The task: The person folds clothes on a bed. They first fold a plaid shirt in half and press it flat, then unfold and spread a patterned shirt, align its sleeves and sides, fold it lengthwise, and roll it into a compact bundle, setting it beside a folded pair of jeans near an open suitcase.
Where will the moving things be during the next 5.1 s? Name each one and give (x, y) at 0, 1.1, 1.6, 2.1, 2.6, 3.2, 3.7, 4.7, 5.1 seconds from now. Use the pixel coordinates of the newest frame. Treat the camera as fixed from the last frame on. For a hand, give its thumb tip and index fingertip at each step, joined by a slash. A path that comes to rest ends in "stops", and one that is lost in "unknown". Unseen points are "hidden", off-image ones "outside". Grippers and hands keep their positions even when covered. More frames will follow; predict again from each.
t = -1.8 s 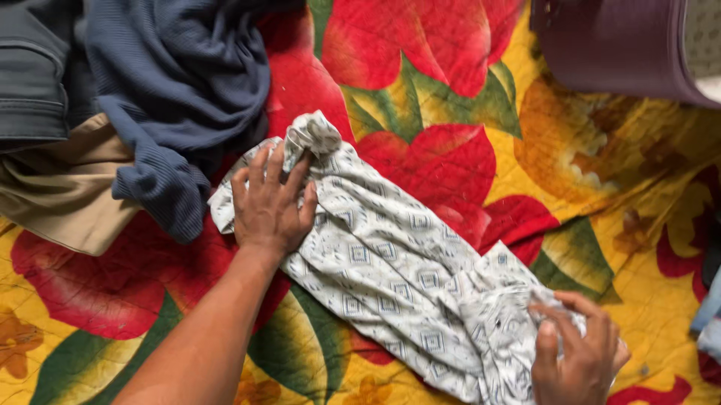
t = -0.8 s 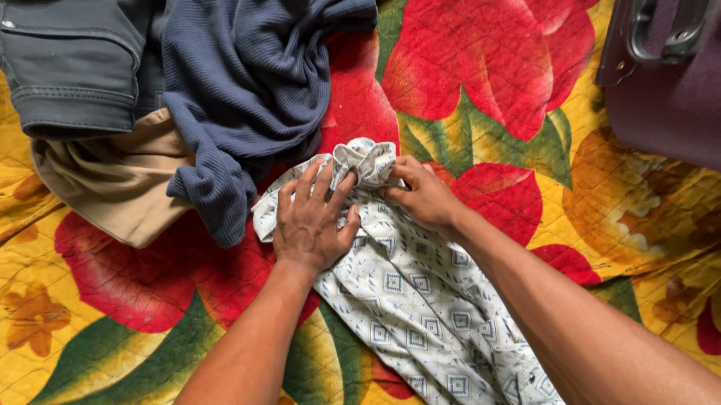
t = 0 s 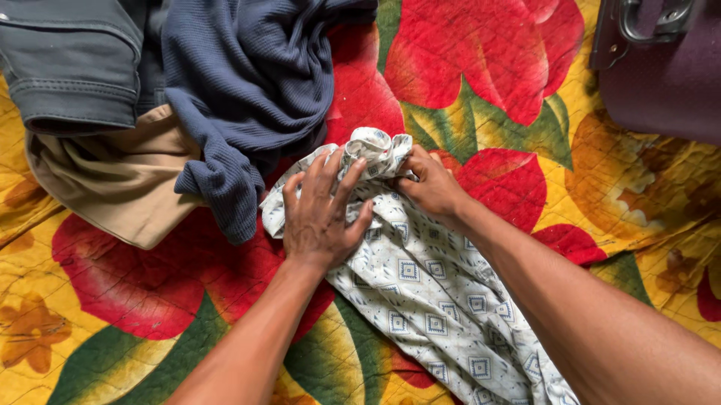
white shirt with blue diamond pattern: (419, 281) (417, 280) (418, 287) (417, 294) (415, 289) (431, 289) (436, 309) stops
left hand: (367, 204)/(358, 159) (327, 219)/(304, 194) (321, 229)/(312, 201) (321, 235)/(310, 208) (317, 223)/(305, 196) (329, 222)/(334, 172) (403, 289)/(378, 221) (361, 237)/(360, 209) (362, 234)/(354, 211)
right hand: (388, 180)/(377, 171) (369, 183)/(362, 151) (368, 192)/(351, 177) (362, 197)/(349, 183) (354, 185)/(343, 172) (375, 185)/(358, 167) (406, 235)/(380, 196) (385, 230)/(377, 206) (388, 232)/(380, 208)

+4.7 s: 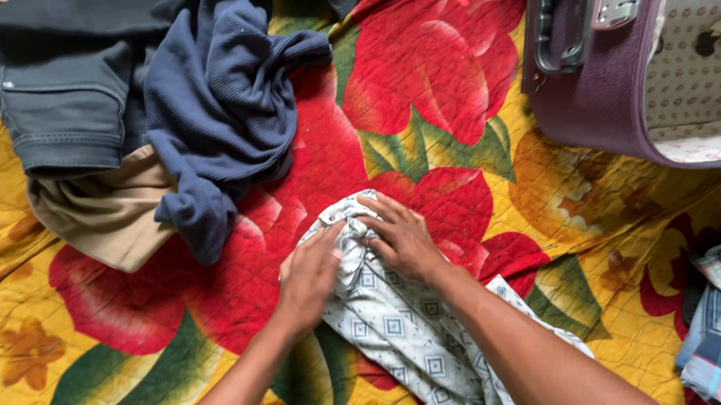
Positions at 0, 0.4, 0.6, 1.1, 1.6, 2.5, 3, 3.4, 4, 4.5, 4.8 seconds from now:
white shirt with blue diamond pattern: (411, 315) (412, 317) (411, 319) (412, 317) (424, 311) (435, 284) (437, 286) (419, 291) (409, 297) stops
left hand: (338, 252)/(338, 225) (341, 249)/(333, 228) (345, 252)/(323, 208) (348, 251)/(328, 225) (348, 253)/(332, 232) (363, 232)/(346, 203) (373, 240)/(345, 193) (379, 255)/(347, 207) (377, 268)/(349, 220) stops
right hand: (364, 244)/(356, 222) (367, 246)/(359, 224) (367, 249)/(358, 223) (373, 251)/(361, 224) (372, 232)/(356, 204) (392, 180)/(375, 171) (413, 206)/(410, 204) (379, 216)/(363, 189) (379, 229)/(364, 202) stops

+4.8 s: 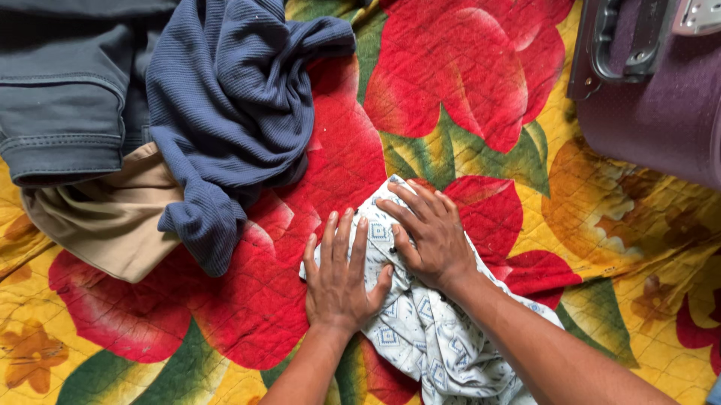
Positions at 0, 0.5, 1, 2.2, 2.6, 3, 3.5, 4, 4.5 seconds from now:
white shirt with blue diamond pattern: (422, 304) (420, 301) (430, 302) (435, 270) (452, 307) (451, 307) (442, 301) (425, 301) (425, 301)
left hand: (388, 267)/(362, 218) (387, 261)/(360, 210) (371, 247)/(335, 202) (393, 218)/(377, 202) (458, 290)/(436, 228) (474, 323)/(455, 254) (465, 326)/(444, 261) (447, 329)/(439, 266) (424, 318)/(416, 249)
right hand: (395, 228)/(383, 199) (393, 222)/(382, 192) (398, 217)/(411, 181) (447, 221)/(421, 186) (502, 296)/(483, 296) (531, 306)/(490, 303) (512, 286)/(512, 253) (448, 295)/(461, 263) (442, 296)/(460, 264)

